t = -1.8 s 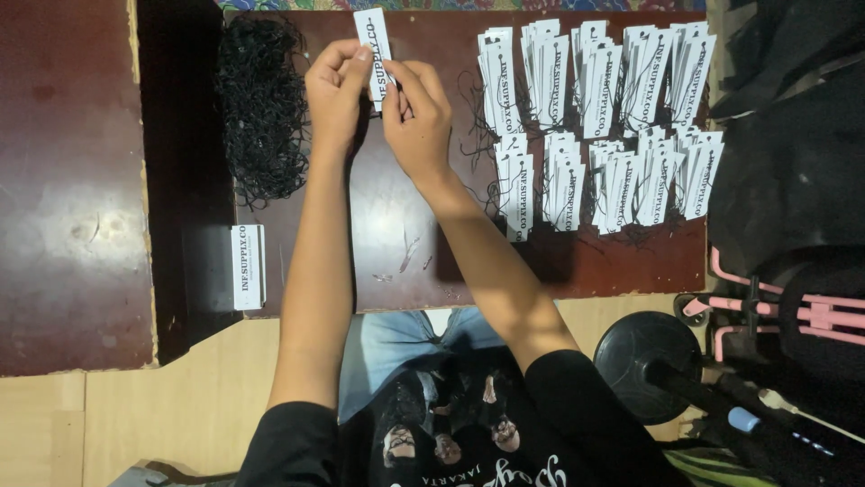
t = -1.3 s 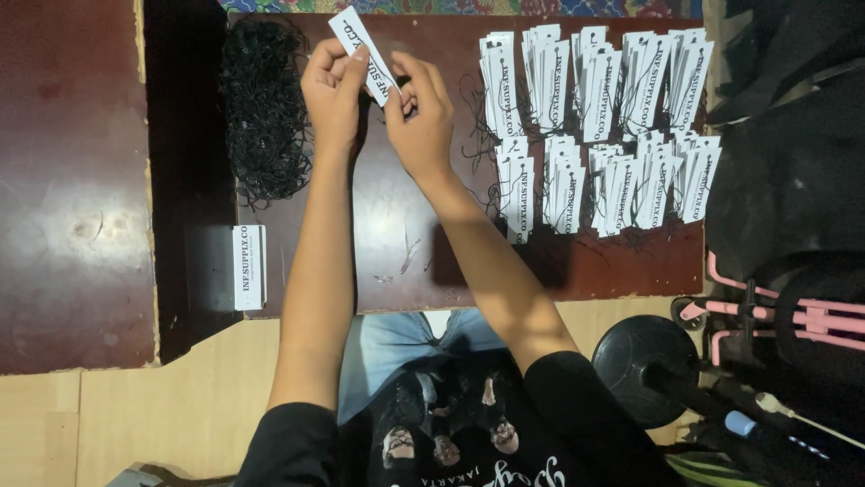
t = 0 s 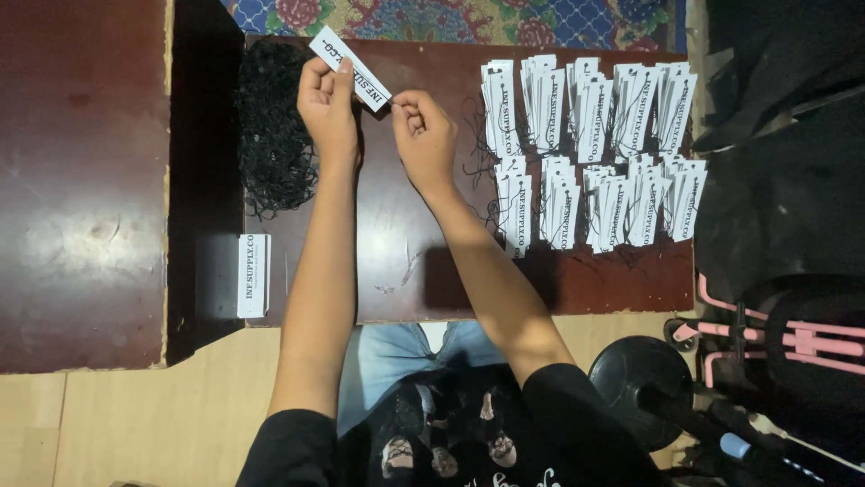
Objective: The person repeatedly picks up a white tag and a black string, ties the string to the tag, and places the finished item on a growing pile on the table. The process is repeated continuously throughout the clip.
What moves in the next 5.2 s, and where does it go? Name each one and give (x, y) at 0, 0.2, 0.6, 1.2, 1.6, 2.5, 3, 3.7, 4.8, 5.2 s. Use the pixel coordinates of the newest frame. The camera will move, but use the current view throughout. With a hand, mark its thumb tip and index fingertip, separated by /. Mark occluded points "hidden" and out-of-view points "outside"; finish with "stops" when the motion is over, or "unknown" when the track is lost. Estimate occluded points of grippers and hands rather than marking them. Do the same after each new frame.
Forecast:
white printed tag with black string: (350, 68) (349, 68) (351, 69) (359, 71) (374, 80) (362, 75) (353, 73) (353, 75) (373, 73) (379, 76)
left hand: (345, 65)/(341, 68) (345, 63)/(343, 69) (346, 66)/(342, 69) (357, 67)/(353, 67) (374, 73)/(368, 75) (359, 67)/(358, 71) (341, 64)/(347, 76) (333, 63)/(347, 82) (346, 63)/(348, 68) (368, 71)/(373, 72)
right hand: (398, 107)/(392, 106) (397, 108)/(392, 107) (399, 109)/(393, 107) (392, 112)/(395, 91) (385, 113)/(387, 97) (396, 119)/(376, 94) (396, 114)/(379, 97) (398, 113)/(382, 98) (392, 110)/(400, 102) (398, 109)/(401, 100)

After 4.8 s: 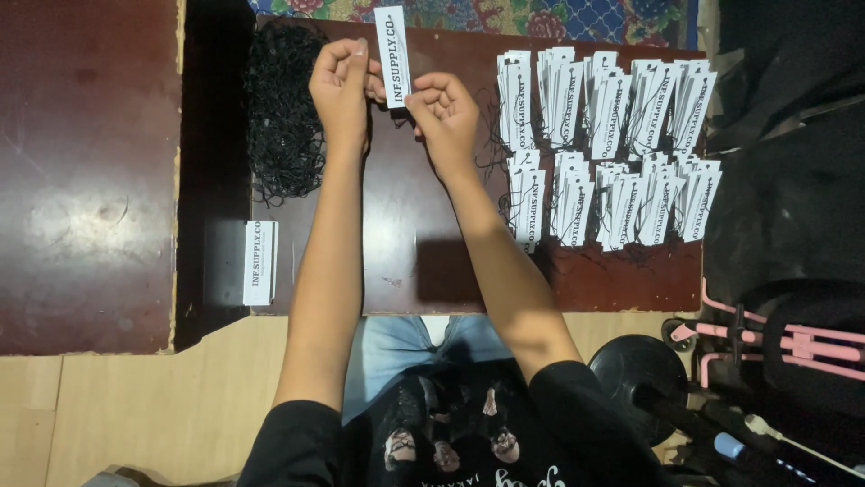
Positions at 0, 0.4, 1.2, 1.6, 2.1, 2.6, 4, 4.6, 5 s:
white printed tag with black string: (393, 57) (399, 60) (494, 49) (633, 90) (611, 114) stops
left hand: (362, 46)/(364, 52) (385, 55)/(389, 56) (390, 57)/(405, 71) (413, 65)/(416, 76) (412, 65)/(417, 78) (355, 61)/(348, 42) (373, 58)/(383, 65) (309, 50)/(321, 36) (272, 57)/(287, 41)
right hand: (408, 96)/(416, 89) (414, 96)/(418, 87) (475, 84)/(491, 78) (619, 118)/(634, 123) (587, 105)/(613, 124) (385, 126)/(370, 106) (263, 226)/(257, 213) (391, 78)/(379, 67) (375, 112)/(349, 94)

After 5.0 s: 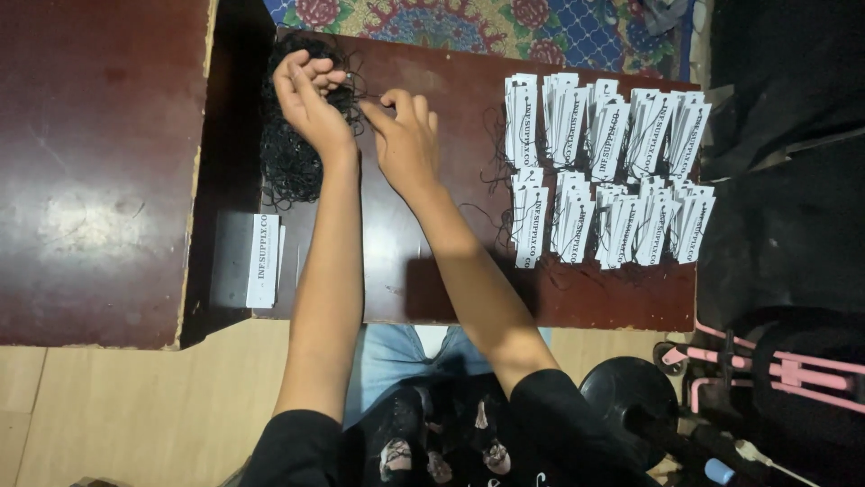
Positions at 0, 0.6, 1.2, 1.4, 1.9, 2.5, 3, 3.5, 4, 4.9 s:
white printed tag: (262, 261) (262, 261) (262, 261) (262, 261) (262, 261) (262, 261) (262, 261) (262, 271) (267, 256) (419, 129)
thin black string: (357, 99) (370, 105) (416, 87) (420, 88) (393, 106) (389, 102) (411, 85) (426, 84) (419, 86) (420, 88)
left hand: (291, 69)/(306, 55) (339, 59)/(366, 67) (401, 76)/(385, 111) (409, 79)/(400, 113) (352, 63)/(362, 63) (332, 56)/(337, 48) (405, 78)/(416, 96) (423, 85)/(428, 97) (416, 84)/(421, 97) (419, 87)/(420, 84)
right hand: (385, 126)/(361, 108) (374, 123)/(364, 120) (428, 92)/(428, 86) (430, 93)/(427, 92) (427, 114)/(423, 122) (428, 114)/(424, 112) (303, 163)/(299, 165) (267, 270)/(268, 240) (265, 241)/(257, 215) (428, 111)/(444, 108)

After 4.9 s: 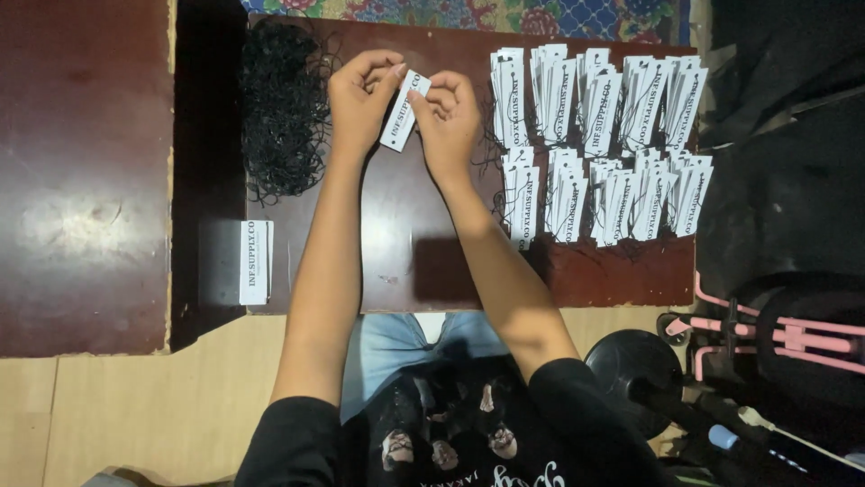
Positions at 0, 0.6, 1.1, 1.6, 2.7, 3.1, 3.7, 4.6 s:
white printed tag: (404, 111) (414, 99) (409, 90) (426, 100) (439, 94) (444, 93) (433, 97) (435, 98)
thin black string: (403, 68) (380, 48) (381, 59) (403, 64) (420, 84) stops
left hand: (402, 67)/(403, 63) (373, 52)/(379, 31) (381, 62)/(392, 49) (395, 67)/(408, 52) (420, 89)/(421, 95) (417, 81)/(424, 84) (416, 84)/(422, 90) (418, 81)/(430, 77)
right hand: (413, 92)/(429, 87) (427, 94)/(431, 88) (419, 99)/(432, 103) (428, 106)/(425, 79) (434, 98)/(433, 71) (438, 96)/(439, 71) (424, 91)/(422, 77) (427, 92)/(423, 78)

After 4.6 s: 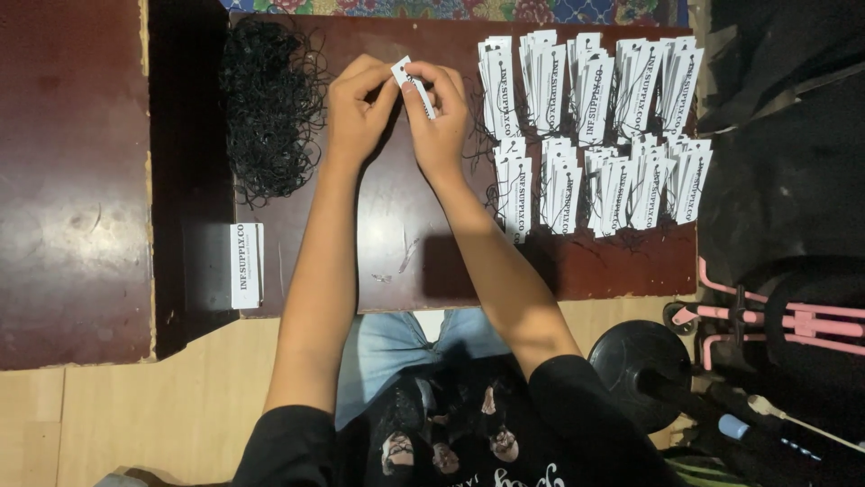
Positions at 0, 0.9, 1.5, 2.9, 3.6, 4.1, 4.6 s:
white printed tag: (415, 91) (417, 98) (392, 88) (387, 63) (374, 66) (387, 64) (472, 86)
thin black string: (396, 73) (400, 81) (378, 69) (372, 46) (363, 43) (382, 48) hidden
left hand: (398, 75)/(410, 69) (398, 82)/(418, 81) (365, 52)/(373, 59) (375, 56)/(378, 63) (369, 55)/(365, 81) (343, 48)/(383, 69) (334, 39)/(373, 59)
right hand: (409, 86)/(404, 71) (415, 83)/(410, 81) (430, 88)/(421, 93) (392, 95)/(404, 80) (380, 109)/(388, 92) (389, 101)/(391, 87) (467, 133)/(474, 116)

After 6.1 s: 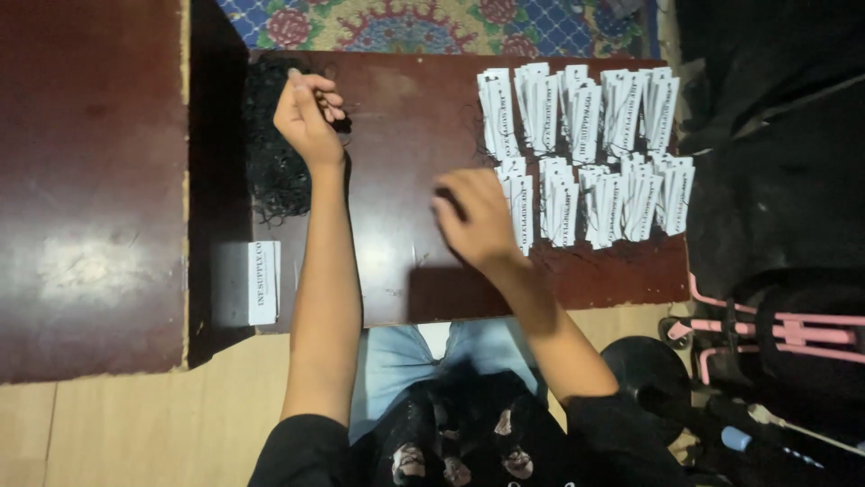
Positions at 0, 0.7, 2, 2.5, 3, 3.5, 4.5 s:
white printed tag: (261, 283) (261, 283) (261, 283) (261, 283) (261, 283) (256, 286) (408, 115)
thin black string: hidden (338, 146) (383, 115) (374, 127) (387, 98) (384, 88) (386, 89)
left hand: (294, 81)/(332, 88) (246, 86)/(298, 85) (350, 78)/(359, 76) (298, 72)/(309, 67) (384, 92)/(390, 93) stops
right hand: (437, 197)/(438, 185) (348, 146)/(353, 144) (404, 122)/(391, 113) (419, 126)/(406, 126) (361, 136)/(360, 149) (257, 295)/(252, 244) (412, 102)/(423, 69)

